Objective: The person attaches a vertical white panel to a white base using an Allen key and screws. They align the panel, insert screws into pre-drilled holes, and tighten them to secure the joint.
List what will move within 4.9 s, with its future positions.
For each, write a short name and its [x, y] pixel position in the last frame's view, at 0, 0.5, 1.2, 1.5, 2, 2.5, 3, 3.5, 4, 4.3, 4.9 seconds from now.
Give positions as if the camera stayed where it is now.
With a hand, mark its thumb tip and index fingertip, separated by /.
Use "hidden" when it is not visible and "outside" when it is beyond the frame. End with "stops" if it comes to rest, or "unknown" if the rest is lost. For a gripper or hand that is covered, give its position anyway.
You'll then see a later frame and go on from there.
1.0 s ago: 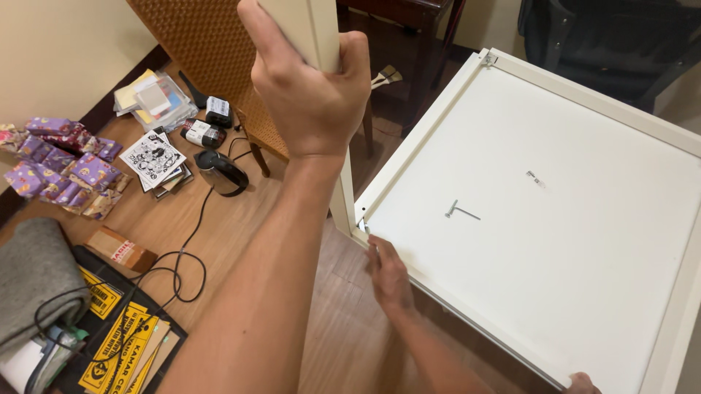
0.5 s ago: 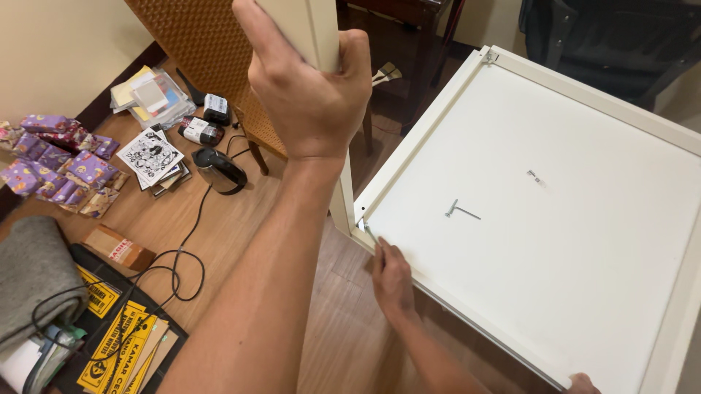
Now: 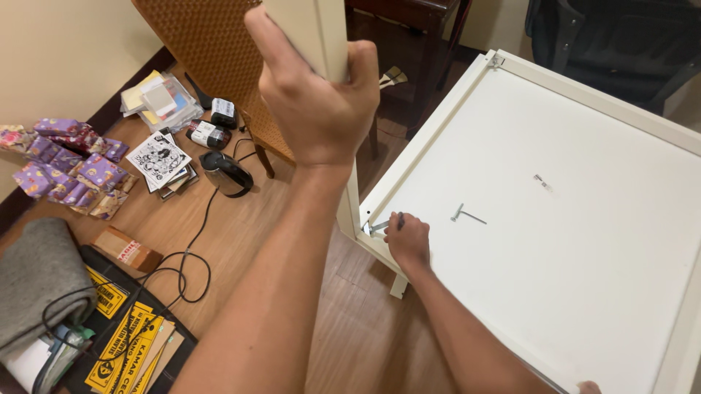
small flat metal wrench: [381, 225] [366, 219] [365, 221] [375, 242] [381, 246] [376, 241] [401, 240] [379, 226] stops
left hand: [344, 34]/[293, 13] [345, 39]/[299, 26] [352, 39]/[303, 18] [351, 34]/[297, 13] [351, 30]/[299, 15] [353, 32]/[304, 20] [353, 33]/[300, 13] [349, 36]/[303, 22] [347, 36]/[303, 19] [346, 38]/[304, 20] [348, 37]/[300, 16]
right hand: [393, 213]/[389, 229] [369, 197]/[370, 207] [372, 195]/[364, 215] [374, 240]/[367, 249] [381, 252]/[380, 241] [375, 254]/[377, 249] [412, 240]/[406, 250] [388, 204]/[383, 224] [381, 196]/[381, 213] [382, 195]/[379, 218] [389, 197]/[389, 215]

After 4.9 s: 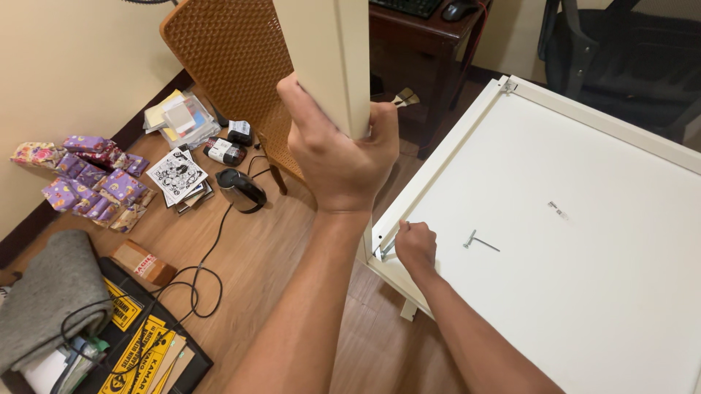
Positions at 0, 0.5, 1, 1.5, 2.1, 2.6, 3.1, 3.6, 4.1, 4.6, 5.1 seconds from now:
small flat metal wrench: [389, 246] [386, 248] [382, 251] [386, 262] [390, 276] [413, 266] [389, 248] [382, 249] [384, 249] [391, 247] [385, 251]
right hand: [402, 221]/[401, 238] [386, 222]/[386, 241] [385, 237]/[385, 255] [376, 249]/[379, 256] [392, 290]/[396, 301] [425, 256]/[430, 271] [397, 223]/[403, 236] [389, 225]/[394, 240] [388, 225]/[394, 245] [400, 222]/[405, 238] [388, 235]/[396, 254]

